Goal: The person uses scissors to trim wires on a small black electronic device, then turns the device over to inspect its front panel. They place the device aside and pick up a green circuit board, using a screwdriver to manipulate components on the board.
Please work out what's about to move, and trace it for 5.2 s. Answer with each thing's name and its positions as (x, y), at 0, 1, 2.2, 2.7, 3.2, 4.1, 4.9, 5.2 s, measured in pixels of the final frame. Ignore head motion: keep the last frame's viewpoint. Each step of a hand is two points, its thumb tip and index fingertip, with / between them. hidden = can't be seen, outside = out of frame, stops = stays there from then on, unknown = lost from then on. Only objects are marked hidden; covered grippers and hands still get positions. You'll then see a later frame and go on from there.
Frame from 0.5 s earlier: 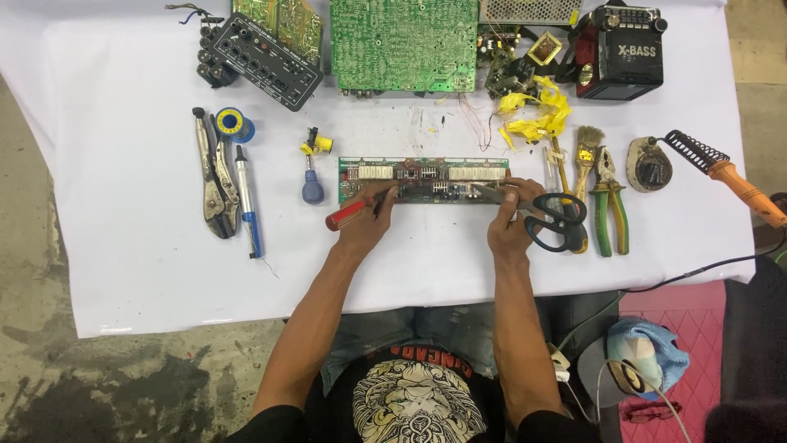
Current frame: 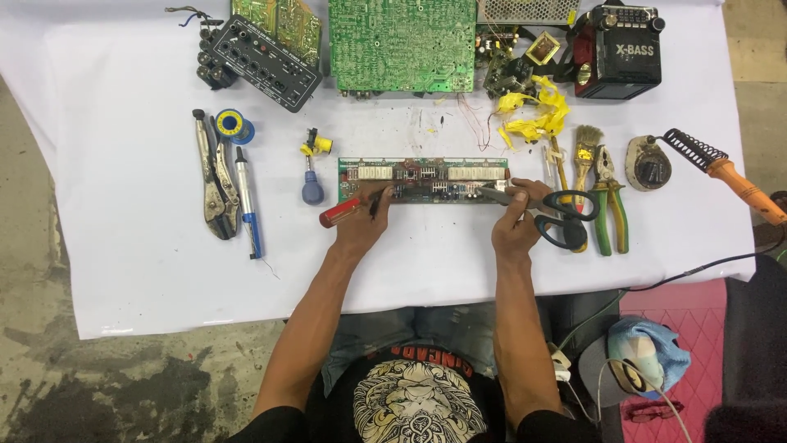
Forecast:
black-handled scissors: (541, 210) (535, 213) (497, 207) (494, 202) (498, 204) (496, 211) (502, 211) (506, 211)
right hand: (525, 191)/(508, 194) (515, 193)/(507, 195) (475, 190)/(469, 182) (472, 186)/(465, 180) (473, 186)/(475, 183) (474, 191)/(468, 187) (480, 190)/(473, 191) (485, 192)/(474, 193)

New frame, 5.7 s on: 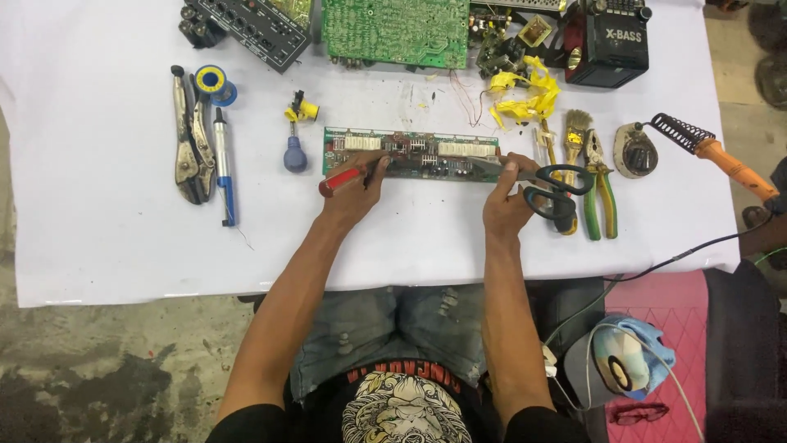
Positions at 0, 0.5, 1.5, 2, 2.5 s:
black-handled scissors: (536, 182) (528, 183) (519, 187) (530, 186) (533, 184)
right hand: (511, 164)/(502, 165) (510, 167)/(504, 162) (493, 169)/(485, 166) (508, 170)/(497, 167) (510, 172)/(505, 169)

